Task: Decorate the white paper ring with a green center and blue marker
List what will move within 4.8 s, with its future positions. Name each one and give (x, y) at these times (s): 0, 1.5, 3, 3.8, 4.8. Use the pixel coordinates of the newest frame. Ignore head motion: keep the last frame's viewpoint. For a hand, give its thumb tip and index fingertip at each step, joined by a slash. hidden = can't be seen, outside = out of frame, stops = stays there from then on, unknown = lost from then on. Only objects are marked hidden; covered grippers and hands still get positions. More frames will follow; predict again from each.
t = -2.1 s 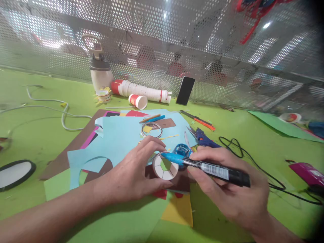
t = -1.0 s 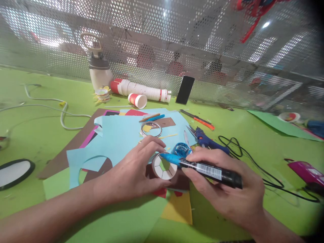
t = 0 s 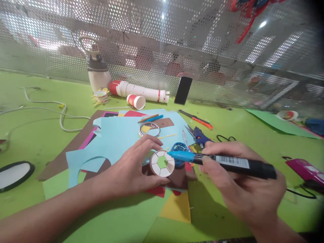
black marker with blue tip: (222, 163) (189, 162) (184, 160) (182, 161) (183, 165)
white paper ring with green center: (163, 163) (162, 178) stops
left hand: (165, 178)/(163, 155) (164, 193)/(169, 172) stops
right hand: (201, 158)/(206, 156) (183, 161)/(181, 170) (178, 161)/(176, 164) (177, 162)/(176, 164) (173, 166)/(176, 170)

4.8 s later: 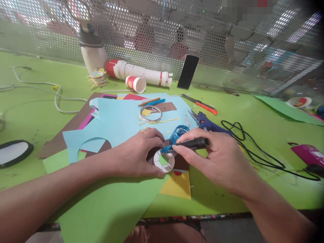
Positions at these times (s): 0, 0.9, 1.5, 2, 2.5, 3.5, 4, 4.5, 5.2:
black marker with blue tip: (185, 146) (194, 142) (190, 141) (188, 141) (187, 141) (186, 144) (185, 144) (188, 143) (190, 143)
right hand: (175, 147)/(178, 151) (185, 141)/(186, 149) (185, 141)/(181, 144) (184, 141)/(179, 143) (182, 142)/(178, 143) (182, 145)/(177, 151) (179, 146)/(177, 150) (184, 144)/(179, 149) (185, 143)/(182, 146)

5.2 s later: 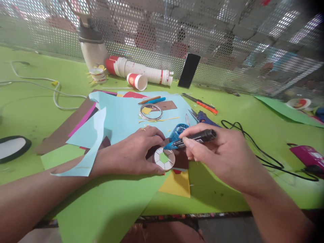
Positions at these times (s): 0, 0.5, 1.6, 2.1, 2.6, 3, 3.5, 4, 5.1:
black marker with blue tip: (190, 141) (188, 141) (186, 144) (186, 145) (187, 145) (208, 139) (188, 142) (185, 144) (182, 144)
right hand: (185, 142)/(182, 145) (185, 142)/(181, 146) (181, 146)/(181, 152) (178, 144)/(181, 153) (181, 147)/(178, 151) (201, 135)/(197, 142) (185, 143)/(183, 144) (183, 147)/(179, 148) (176, 144)/(179, 148)

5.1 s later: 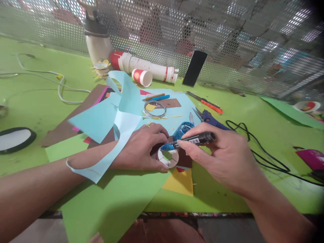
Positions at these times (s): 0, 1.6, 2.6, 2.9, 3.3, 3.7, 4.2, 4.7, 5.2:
black marker with blue tip: (188, 142) (194, 139) (191, 140) (190, 139) (189, 141) (189, 144) (189, 145) (217, 135) (198, 141)
right hand: (181, 141)/(183, 146) (190, 137)/(189, 138) (187, 138)/(187, 141) (186, 137)/(186, 141) (182, 139)/(186, 145) (179, 143)/(190, 153) (179, 143)/(189, 153) (208, 130)/(213, 138) (191, 140)/(190, 143)

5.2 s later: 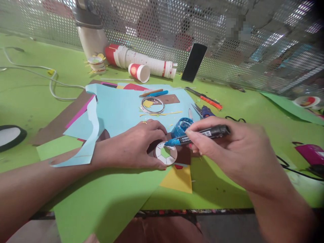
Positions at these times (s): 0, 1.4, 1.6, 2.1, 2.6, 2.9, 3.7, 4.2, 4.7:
black marker with blue tip: (196, 137) (190, 138) (190, 140) (191, 140) (201, 136) (196, 137) (194, 138) stops
right hand: (190, 136)/(189, 139) (179, 136)/(186, 144) (177, 137)/(187, 147) (177, 139)/(187, 148) (190, 131)/(194, 139) (186, 135)/(189, 138) (185, 135)/(186, 138) stops

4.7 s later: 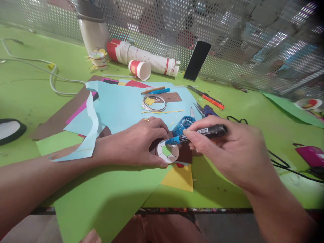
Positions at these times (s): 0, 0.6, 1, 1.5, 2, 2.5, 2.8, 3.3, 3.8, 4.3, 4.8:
black marker with blue tip: (196, 136) (195, 138) (195, 136) (195, 136) (231, 132) (208, 133) (197, 136) (195, 136) (195, 136) stops
right hand: (185, 133)/(188, 136) (178, 137)/(191, 146) (182, 134)/(188, 138) (182, 134)/(191, 142) (213, 123)/(209, 125) (200, 132)/(194, 136) (191, 136)/(186, 141) (189, 137)/(185, 142) (189, 137)/(185, 142) (189, 136)/(185, 141) (186, 131)/(186, 139)

